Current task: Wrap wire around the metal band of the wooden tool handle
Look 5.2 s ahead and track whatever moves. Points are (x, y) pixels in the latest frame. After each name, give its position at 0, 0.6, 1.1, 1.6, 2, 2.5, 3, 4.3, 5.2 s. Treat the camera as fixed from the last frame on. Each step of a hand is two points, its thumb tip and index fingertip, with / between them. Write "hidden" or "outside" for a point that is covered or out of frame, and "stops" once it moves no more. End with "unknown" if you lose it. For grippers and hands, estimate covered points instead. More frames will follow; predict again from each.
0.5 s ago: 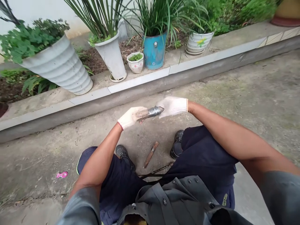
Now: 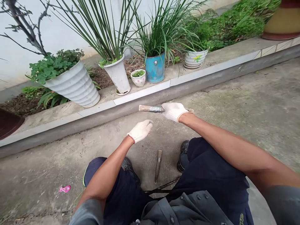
wooden handle with wire coil: (164, 109) (165, 124) (163, 126) (161, 115) (161, 112) (161, 111) (165, 122) hidden hidden
short brown wooden stick: (158, 166) (160, 168) (159, 169) (163, 167) (167, 172) (166, 168) (163, 160) (168, 155) (164, 154)
thin metal wire: (154, 117) hidden hidden (152, 122) (154, 120) (151, 120) (153, 128) stops
left hand: (151, 125)/(153, 128) (150, 128)/(149, 132) (152, 126)/(152, 128) (152, 123)/(154, 126) (152, 122)/(154, 125) (150, 127)/(152, 130) (149, 127)/(147, 132) stops
right hand: (162, 113)/(164, 112) (169, 126)/(166, 127) (166, 132)/(167, 129) (158, 120)/(162, 118) (159, 117)/(161, 117) (160, 113)/(160, 113) (166, 122)/(166, 123) unknown

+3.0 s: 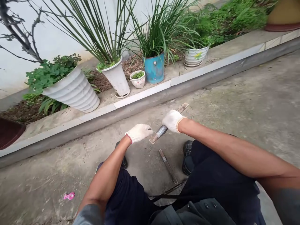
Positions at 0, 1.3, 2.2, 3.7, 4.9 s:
short brown wooden stick: (168, 166) (173, 160) (169, 159) (167, 174) (170, 158)
thin metal wire: (155, 132) (158, 132) (157, 132) (154, 133) (162, 146)
left hand: (152, 131)/(149, 136) (155, 131)/(153, 135) (153, 132)/(152, 137) (156, 144)/(160, 144) (158, 148)/(159, 151)

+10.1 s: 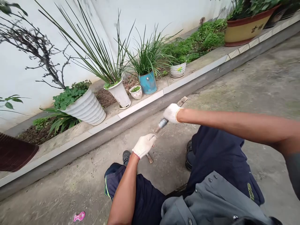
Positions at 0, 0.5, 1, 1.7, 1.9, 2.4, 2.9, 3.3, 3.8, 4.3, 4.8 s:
wooden handle with wire coil: (165, 114) (155, 110) (169, 119) (170, 115) (170, 128) (163, 114) (166, 123) (165, 115) (167, 126) (171, 119) (161, 115)
short brown wooden stick: (149, 157) (146, 147) (146, 144) (147, 146) (147, 147) (146, 149) (146, 150) (147, 154) (149, 157) (151, 160) (151, 160)
thin metal wire: (158, 132) (146, 117) (157, 124) (158, 124) (160, 129) (156, 121) (158, 127) (158, 123) (158, 125) (158, 126) (154, 121)
left hand: (155, 137)/(156, 142) (149, 122)/(150, 127) (152, 125)/(152, 130) (155, 128)/(155, 133) stops

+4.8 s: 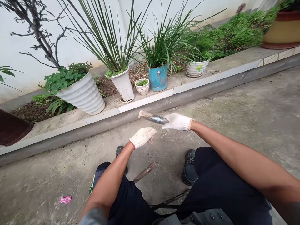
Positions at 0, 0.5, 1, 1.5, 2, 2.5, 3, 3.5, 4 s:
wooden handle with wire coil: (166, 121) (175, 127) (167, 121) (172, 139) (169, 115) (172, 140) (174, 116) (169, 127) (179, 126)
short brown wooden stick: (145, 173) (148, 175) (149, 176) (153, 177) (157, 177) (161, 181) (167, 180) (169, 181) (172, 176)
thin metal wire: (157, 127) (159, 134) (157, 127) (160, 139) (156, 123) (161, 139) (161, 129) (159, 133) (161, 133)
left hand: (156, 131)/(154, 138) (155, 135)/(153, 141) (157, 133)/(156, 139) (156, 136)/(154, 141) (156, 133)/(154, 139) (157, 137)/(155, 142) (161, 138)/(160, 142) (159, 133)/(158, 138) (158, 135)/(157, 141)
right hand: (163, 128)/(166, 127) (177, 133)/(175, 131) (164, 129)/(167, 126) (180, 141)/(177, 140) (166, 119)/(167, 118) (178, 144)/(177, 142) (174, 118)/(172, 117) (169, 134)/(171, 131) (180, 131)/(177, 129)

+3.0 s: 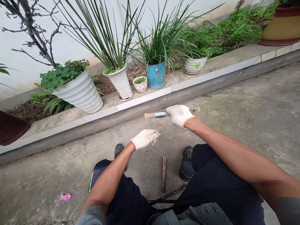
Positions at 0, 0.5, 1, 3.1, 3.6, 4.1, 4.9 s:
wooden handle with wire coil: (172, 113) (166, 124) (176, 123) (175, 144) (177, 122) (162, 134) (176, 131)
short brown wooden stick: (164, 176) (166, 177) (169, 172) (170, 175) (166, 181) (166, 182) (167, 175)
thin metal wire: (159, 126) (157, 131) (159, 131) (161, 145) (159, 140) (153, 141) (156, 148)
left hand: (158, 135)/(158, 139) (157, 131)/(155, 135) (155, 133)/(154, 138) (157, 145)/(155, 148) (155, 146)/(156, 150) (155, 146)/(156, 153) (155, 146)/(157, 155)
right hand: (171, 116)/(169, 115) (166, 132)/(168, 129) (177, 128)/(175, 126) (175, 147)/(176, 142) (169, 129)/(169, 125) (164, 142)/(166, 137) unknown

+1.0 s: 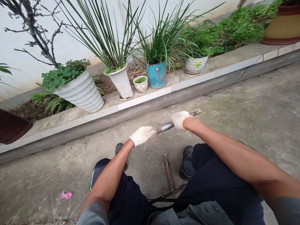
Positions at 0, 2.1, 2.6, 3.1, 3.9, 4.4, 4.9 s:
wooden handle with wire coil: (176, 122) (175, 143) (177, 121) (162, 133) (176, 130) (184, 128) (166, 140)
short brown wooden stick: (169, 171) (170, 174) (166, 180) (166, 180) (166, 173) (166, 170) (165, 166)
thin metal wire: (159, 130) (161, 144) (159, 139) (153, 140) (156, 147) (161, 144) (154, 148)
left hand: (155, 132)/(154, 137) (157, 144)/(155, 147) (155, 145)/(156, 149) (156, 145)/(156, 152) (155, 145)/(157, 154) (154, 146)/(155, 151) (157, 147)/(156, 155)
right hand: (177, 127)/(175, 125) (175, 146)/(176, 141) (169, 128)/(169, 125) (165, 141)/(166, 136) unknown

